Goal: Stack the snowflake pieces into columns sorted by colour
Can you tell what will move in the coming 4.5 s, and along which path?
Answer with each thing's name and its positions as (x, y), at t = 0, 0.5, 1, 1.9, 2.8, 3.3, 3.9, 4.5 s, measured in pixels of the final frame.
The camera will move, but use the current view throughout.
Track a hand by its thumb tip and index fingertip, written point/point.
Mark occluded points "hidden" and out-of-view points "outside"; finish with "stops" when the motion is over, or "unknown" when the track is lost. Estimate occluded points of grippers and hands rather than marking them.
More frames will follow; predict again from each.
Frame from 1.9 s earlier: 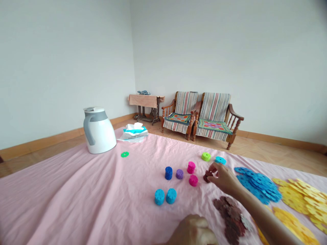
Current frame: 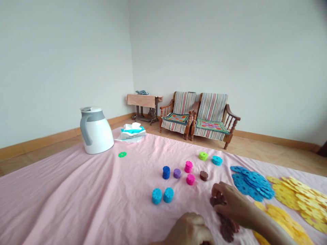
brown snowflake piece: (215, 201) (211, 186) (204, 173) (202, 173) (207, 175) hidden hidden hidden
left hand: outside outside outside outside (203, 199)/(213, 198) (209, 178)/(209, 173) (205, 180)/(205, 172) unknown
right hand: (221, 206)/(217, 201) (214, 184)/(215, 187) (208, 169)/(209, 173) (202, 172)/(203, 169) (241, 231)/(240, 229) (249, 234)/(242, 229) (255, 236)/(242, 232) (254, 236)/(242, 232)

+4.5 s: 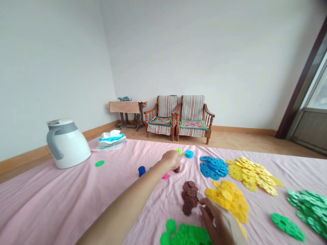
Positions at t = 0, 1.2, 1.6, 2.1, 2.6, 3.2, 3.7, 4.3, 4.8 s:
right hand: (201, 207)/(198, 208) (202, 205)/(200, 211) (201, 206)/(200, 212) (202, 205)/(200, 211) (201, 206)/(199, 212) (200, 206)/(199, 211) (201, 207)/(199, 210) (203, 207)/(198, 199) (204, 203)/(198, 200)

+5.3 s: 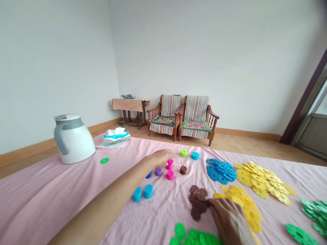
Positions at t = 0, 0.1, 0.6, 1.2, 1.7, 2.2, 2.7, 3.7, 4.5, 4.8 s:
brown snowflake piece: hidden hidden hidden hidden hidden hidden hidden (203, 199) (184, 167) (184, 167)
right hand: (214, 209)/(207, 201) (213, 208)/(207, 201) (213, 208)/(207, 200) (213, 209)/(207, 200) (213, 208)/(207, 201) (213, 208)/(207, 201) (213, 208)/(206, 201) (207, 201)/(203, 201) (188, 165)/(189, 169) (187, 166)/(187, 169)

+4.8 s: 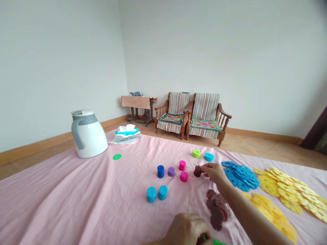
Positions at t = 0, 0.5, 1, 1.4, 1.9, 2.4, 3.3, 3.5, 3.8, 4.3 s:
brown snowflake piece: hidden hidden hidden hidden hidden hidden (205, 171) (199, 167) (198, 169) (197, 169)
right hand: (201, 167)/(201, 170) (206, 177)/(203, 169) (205, 177)/(196, 164) (202, 176)/(194, 175) (203, 176)/(194, 168) (225, 208)/(217, 210) (207, 174)/(203, 172) (201, 170)/(197, 169) (200, 171)/(196, 167) (201, 174)/(194, 171)

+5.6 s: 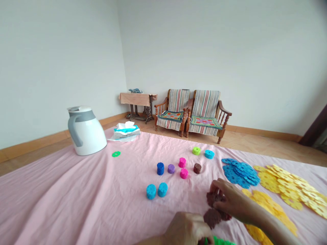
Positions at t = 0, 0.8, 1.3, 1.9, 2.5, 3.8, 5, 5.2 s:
bunch of brown snowflake pieces: (214, 198) (201, 185) stops
brown snowflake piece: hidden hidden hidden hidden hidden hidden (213, 185) (204, 181)
right hand: (221, 204)/(214, 198) (210, 186)/(207, 183) (210, 180)/(209, 181) (202, 185)/(201, 184) (214, 183)/(208, 178) (208, 179)/(206, 178) (218, 185)/(216, 188) (208, 179)/(208, 183)

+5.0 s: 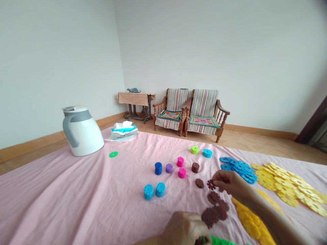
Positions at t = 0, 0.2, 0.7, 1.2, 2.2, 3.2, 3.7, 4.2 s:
brown snowflake piece: (211, 184) (202, 180) (200, 181) (200, 181) hidden hidden hidden hidden
brown snowflake piece: hidden hidden hidden (213, 197) (200, 182) (200, 182) (200, 182) hidden
brown snowflake piece: hidden hidden hidden hidden (212, 199) (211, 198) (203, 178) (200, 180)
right hand: (216, 184)/(215, 188) (206, 179)/(206, 183) (208, 179)/(207, 180) (221, 200)/(219, 195) (203, 176)/(205, 178) (217, 200)/(213, 196) (204, 175)/(206, 180) (204, 176)/(205, 183)

